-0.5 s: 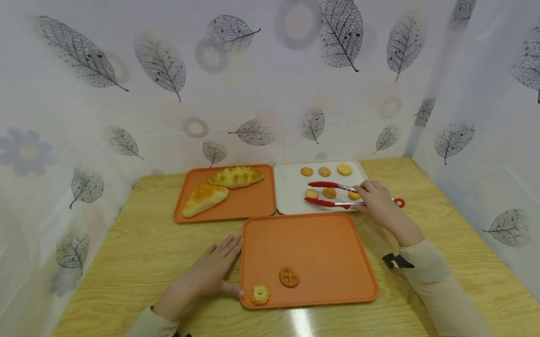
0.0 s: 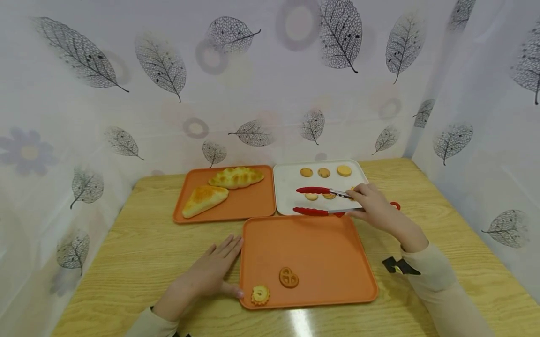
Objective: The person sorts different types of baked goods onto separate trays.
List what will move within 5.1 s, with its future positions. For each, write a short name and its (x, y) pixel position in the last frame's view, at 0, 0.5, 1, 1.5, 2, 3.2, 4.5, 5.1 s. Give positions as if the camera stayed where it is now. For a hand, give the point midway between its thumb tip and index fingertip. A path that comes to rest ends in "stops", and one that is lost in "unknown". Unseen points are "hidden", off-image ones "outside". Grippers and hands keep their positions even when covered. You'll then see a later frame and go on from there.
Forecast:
red-tipped metal tongs: (341, 202) (332, 220) (330, 241) (330, 259) (329, 259) (341, 219) (321, 176) (319, 177)
pretzel-shaped cookie: (289, 277) (289, 277) (289, 277) (289, 277) (288, 278) (296, 227) (290, 178) (289, 177)
right hand: (344, 206) (338, 221) (336, 240) (337, 260) (335, 262) (344, 221) (327, 178) (323, 178)

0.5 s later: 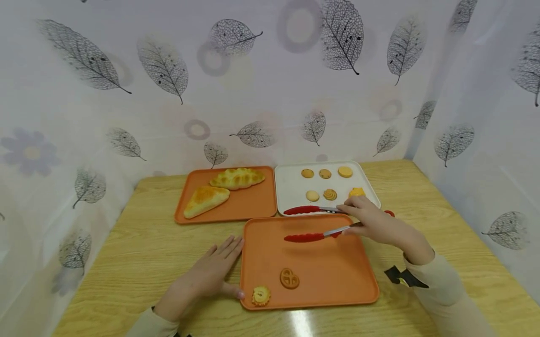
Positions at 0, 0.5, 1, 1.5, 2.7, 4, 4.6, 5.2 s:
red-tipped metal tongs: (333, 221) (331, 242) (331, 260) (331, 260) (342, 221) (322, 177) (320, 178) (322, 182)
pretzel-shaped cookie: (289, 278) (289, 278) (289, 278) (289, 279) (298, 228) (292, 179) stops
right hand: (339, 222) (338, 242) (338, 261) (336, 263) (345, 222) (329, 180) (325, 179) (329, 183)

